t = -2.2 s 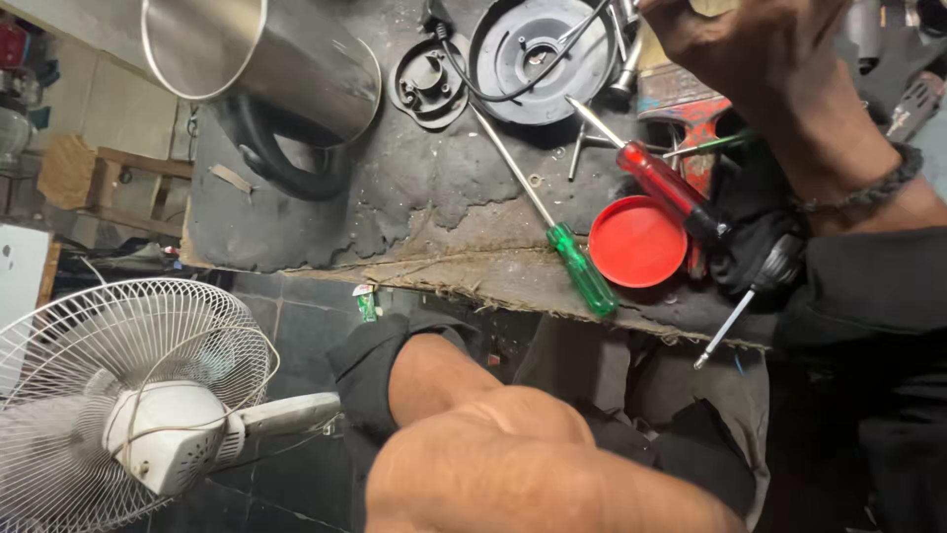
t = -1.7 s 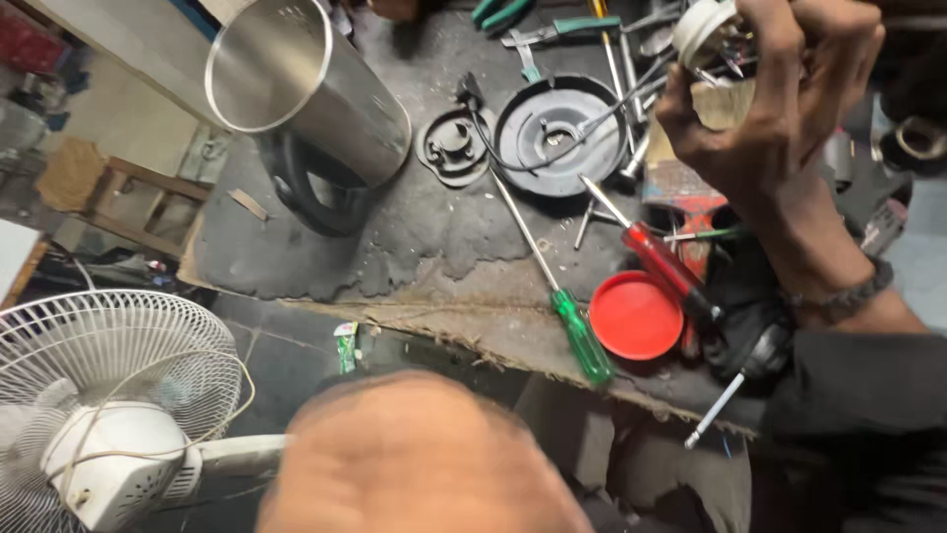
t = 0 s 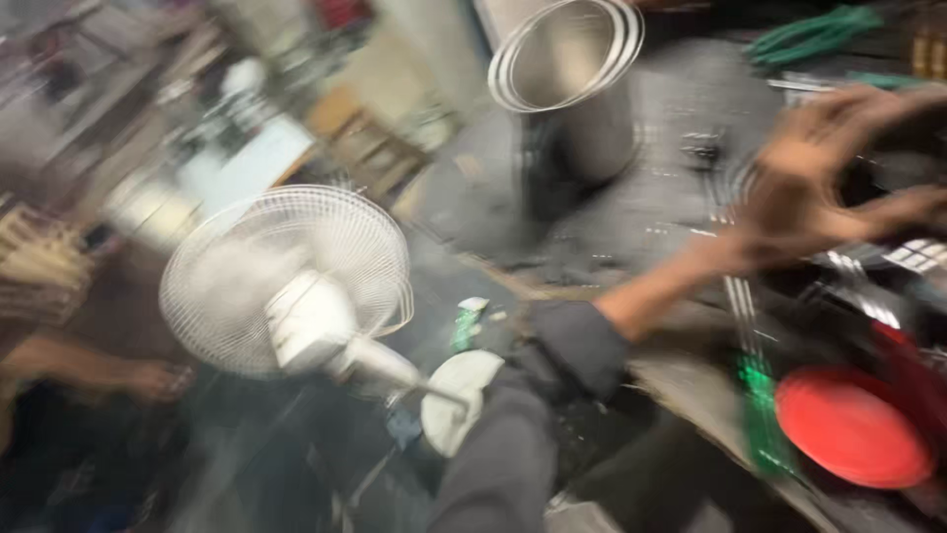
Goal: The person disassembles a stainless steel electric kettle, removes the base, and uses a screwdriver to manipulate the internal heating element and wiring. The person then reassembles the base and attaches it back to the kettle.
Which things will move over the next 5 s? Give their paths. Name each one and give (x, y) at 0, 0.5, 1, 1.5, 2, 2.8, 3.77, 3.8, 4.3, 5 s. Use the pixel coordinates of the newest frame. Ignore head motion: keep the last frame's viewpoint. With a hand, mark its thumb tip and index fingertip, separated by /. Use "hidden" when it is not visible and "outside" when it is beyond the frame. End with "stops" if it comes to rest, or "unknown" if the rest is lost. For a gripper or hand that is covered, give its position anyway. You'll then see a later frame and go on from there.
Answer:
black plastic connector housing: (888, 160) (903, 153) (918, 147) (915, 140) (946, 136) (927, 136) (924, 158) (924, 159) (929, 142) (905, 132)
white round kettle connector: hidden hidden outside outside (945, 169) outside (924, 193) (926, 194) (940, 178) (899, 143)
black power cord with plug: hidden (707, 148) (714, 158) outside outside outside outside outside outside outside
left hand: (934, 190)/(915, 74) (909, 166)/(874, 69) (922, 194)/(902, 80) (897, 175)/(894, 83) (900, 179)/(908, 91) (872, 153)/(893, 96) (890, 176)/(914, 109) (892, 180)/(913, 107) (905, 212)/(927, 159) (892, 179)/(889, 128)

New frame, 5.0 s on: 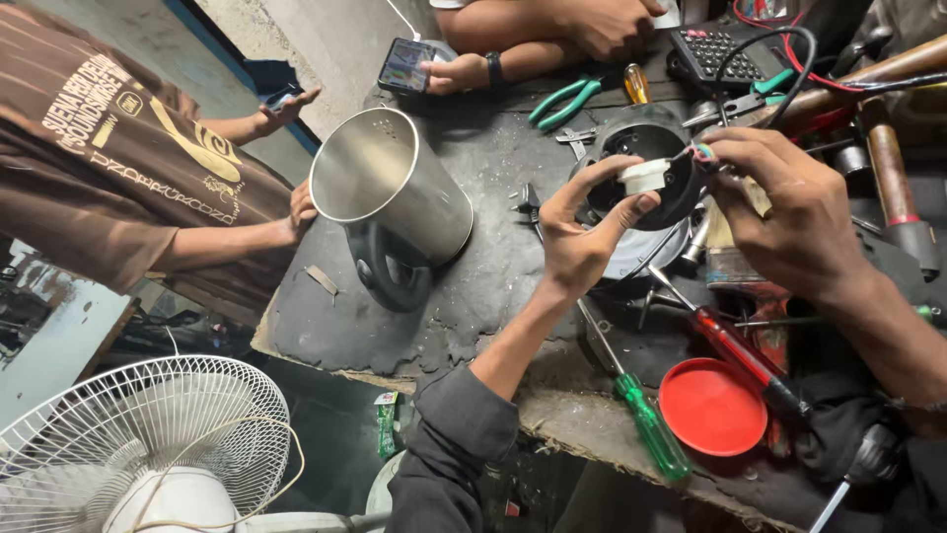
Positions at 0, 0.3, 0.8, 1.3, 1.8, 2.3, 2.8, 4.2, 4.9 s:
black plastic connector housing: (644, 167) (650, 169) (657, 172) (666, 187) (661, 188) (667, 188) (640, 173) (639, 211) (650, 229)
white round kettle connector: (644, 176) (662, 180) (665, 190) (676, 210) (670, 212) (675, 215) (641, 194) (659, 229) (664, 254)
black power cord with plug: (769, 33) (761, 44) (760, 60) (764, 60) (759, 62) (757, 63) (748, 78) (849, 192) (883, 195)
left hand: (652, 203)/(633, 167) (664, 213)/(646, 175) (662, 214)/(652, 173) (677, 232)/(661, 165) (670, 230)/(631, 139) (681, 234)/(647, 155) (647, 209)/(612, 139) (668, 240)/(667, 163) (673, 266)/(688, 196)
right hand: (719, 187)/(716, 156) (735, 164)/(737, 141) (716, 176)/(712, 156) (711, 184)/(710, 170) (704, 194)/(723, 170) (702, 189)/(723, 174) (720, 189)/(735, 142) (719, 215)/(688, 193) (687, 225)/(694, 208)

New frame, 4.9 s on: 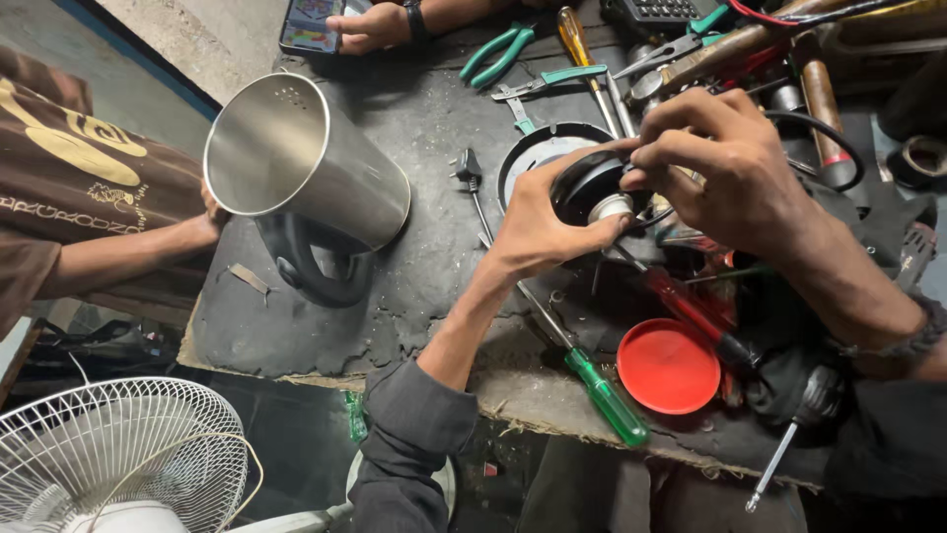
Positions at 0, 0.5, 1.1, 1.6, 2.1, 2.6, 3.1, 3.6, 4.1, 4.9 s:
black plastic connector housing: (595, 187) (595, 173) (604, 189) (591, 170) (583, 159) (563, 152) (527, 137) (539, 139) (555, 142) (541, 133)
round black kettle base cover: (555, 170) (555, 170) (555, 170) (555, 170) (555, 170) (555, 170) (555, 170) (573, 223) (571, 230) (571, 233)
white round kettle connector: (611, 212) (599, 198) (609, 204) (592, 188) (591, 172) (575, 157) (523, 132) (541, 136) (555, 137) (541, 129)
black power cord with plug: (821, 130) (824, 135) (828, 135) (813, 133) (826, 69) (581, 248) (541, 266) (543, 284) (547, 289) (551, 310)
left hand: (621, 224)/(631, 147) (614, 206)/(604, 128) (627, 212)/(616, 133) (600, 193)/(580, 105) (596, 171)/(562, 87) (578, 166)/(549, 95) (519, 135)/(475, 72) (537, 143)/(490, 74) (548, 133)/(491, 66) (534, 129)/(503, 71)
right hand: (631, 179)/(638, 160) (646, 162)/(639, 139) (638, 167)/(648, 141) (644, 194)/(623, 123) (616, 209)/(615, 158) (614, 186)/(618, 145) (579, 253)/(564, 221) (587, 271)/(590, 243) (594, 308)/(571, 253) (614, 256)/(600, 233)

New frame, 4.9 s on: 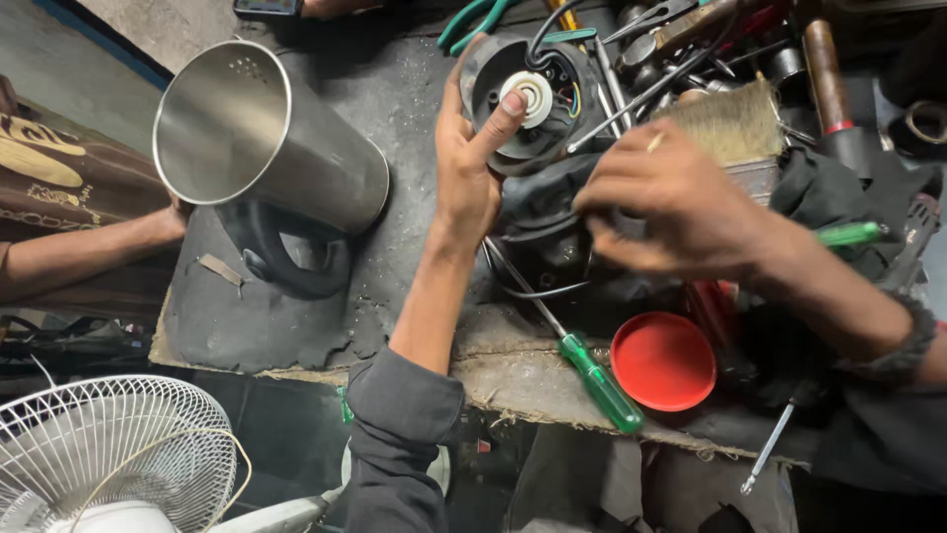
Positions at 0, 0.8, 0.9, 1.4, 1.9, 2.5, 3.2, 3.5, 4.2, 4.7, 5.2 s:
round black kettle base cover: (559, 215) (600, 120) (599, 120) (573, 118) (577, 133) (589, 121) (584, 124) (599, 119) (579, 121) (586, 138) (567, 136)
white round kettle connector: (525, 99) (599, 139) (602, 139) (587, 114) (597, 144) (598, 135) (586, 139) (601, 133) (584, 130) (595, 144) (584, 139)
black power cord with plug: (540, 293) (561, 295) (562, 295) (563, 294) (558, 295) (557, 296) (558, 296) (566, 292) (556, 295) (549, 297) (538, 287)
left hand: (517, 100)/(483, 35) (528, 145)/(529, 102) (534, 150)/(530, 106) (528, 132)/(547, 107) (526, 154)/(540, 123) (516, 160)/(547, 140) (488, 146)/(539, 129) (498, 134)/(553, 118) (490, 135)/(542, 109) (502, 134)/(554, 115) (497, 142)/(563, 122)
right hand: (604, 236)/(590, 212) (652, 86)/(673, 41) (646, 90)/(666, 44) (583, 241)/(604, 82) (570, 252)/(633, 89) (574, 241)/(656, 61) (567, 241)/(644, 64) (568, 231)/(644, 54) (560, 232)/(641, 59) (600, 250)/(593, 59) (588, 248)/(613, 52)

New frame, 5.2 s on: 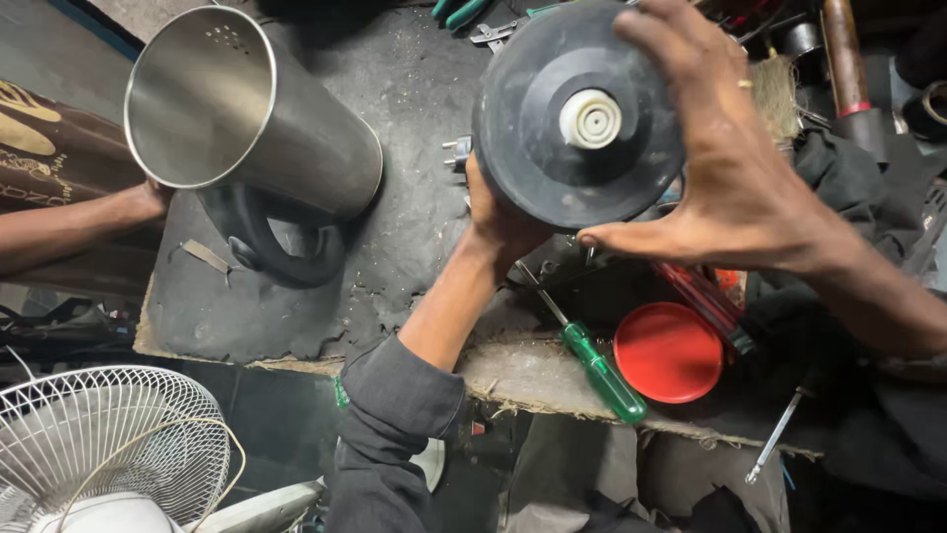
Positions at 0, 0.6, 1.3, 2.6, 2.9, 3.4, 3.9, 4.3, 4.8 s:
round black kettle base cover: (582, 116) (575, 121) (572, 125) (570, 132) (571, 133) (567, 140) (571, 136) (559, 130) (569, 140)
white round kettle connector: (590, 118) (583, 130) (583, 137) (582, 143) (585, 148) (581, 155) (583, 162) (579, 136) (586, 131)
left hand: (498, 122)/(567, 100) (460, 129)/(545, 98) (462, 133)/(540, 103) (479, 141)/(529, 111) (489, 140)/(529, 119) (490, 150)/(534, 125) (480, 151)/(540, 126) (479, 145)/(529, 120) (478, 138)/(540, 122)
right hand: (594, 234)/(629, 22) (558, 242)/(659, 58) (564, 250)/(630, 40) (555, 257)/(630, 55) (553, 253)/(642, 62) (555, 257)/(621, 68) (556, 260)/(635, 82) (556, 254)/(561, 120) (595, 197)/(564, 114)

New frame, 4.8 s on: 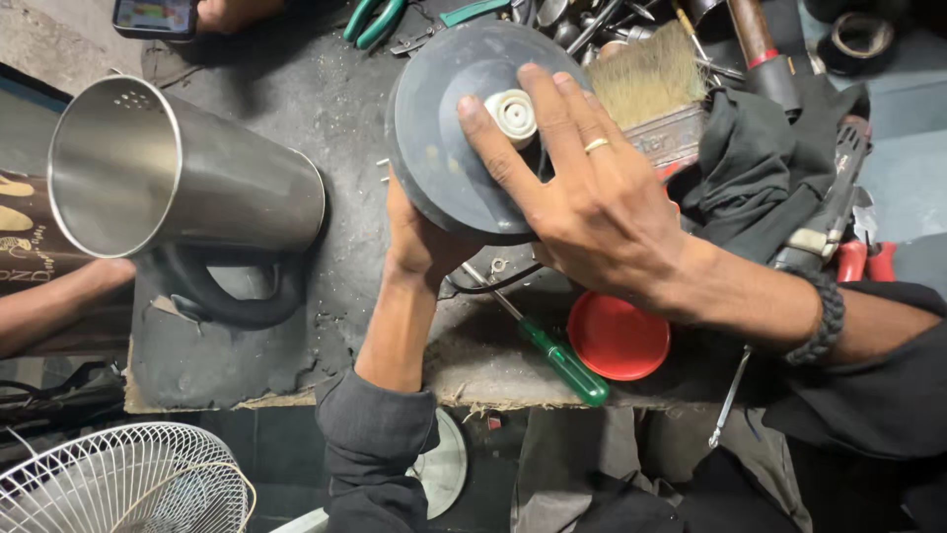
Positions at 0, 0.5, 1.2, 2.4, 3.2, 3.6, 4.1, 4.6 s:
round black kettle base cover: (496, 127) (550, 60) (514, 81) (515, 89) (466, 79) (451, 79) (450, 71) (457, 63)
black power cord with plug: (496, 286) (528, 280) (544, 307) (547, 308) (547, 305) (551, 308) (548, 307) (516, 301)
red plastic lid: (618, 332) (618, 332) (618, 332) (618, 332) (618, 332) (618, 332) (618, 332) (590, 266)
red-handled screwdriver: (635, 263) (635, 263) (635, 263) (635, 263) (635, 263) (635, 263) (632, 253) (621, 190)
left hand: (408, 142)/(471, 113) (447, 112)/(347, 46) (480, 122)/(479, 114) (495, 122)/(493, 98) (452, 94)/(454, 80) (439, 89)/(436, 76) (435, 85)/(434, 70) (445, 77)/(441, 64)
right hand: (530, 182)/(469, 105) (554, 109)/(550, 51) (543, 114)/(553, 13) (555, 98)/outside (575, 191)/(572, 161) (669, 233)/(661, 209) (672, 295)/(691, 244) (634, 218)/(648, 149)

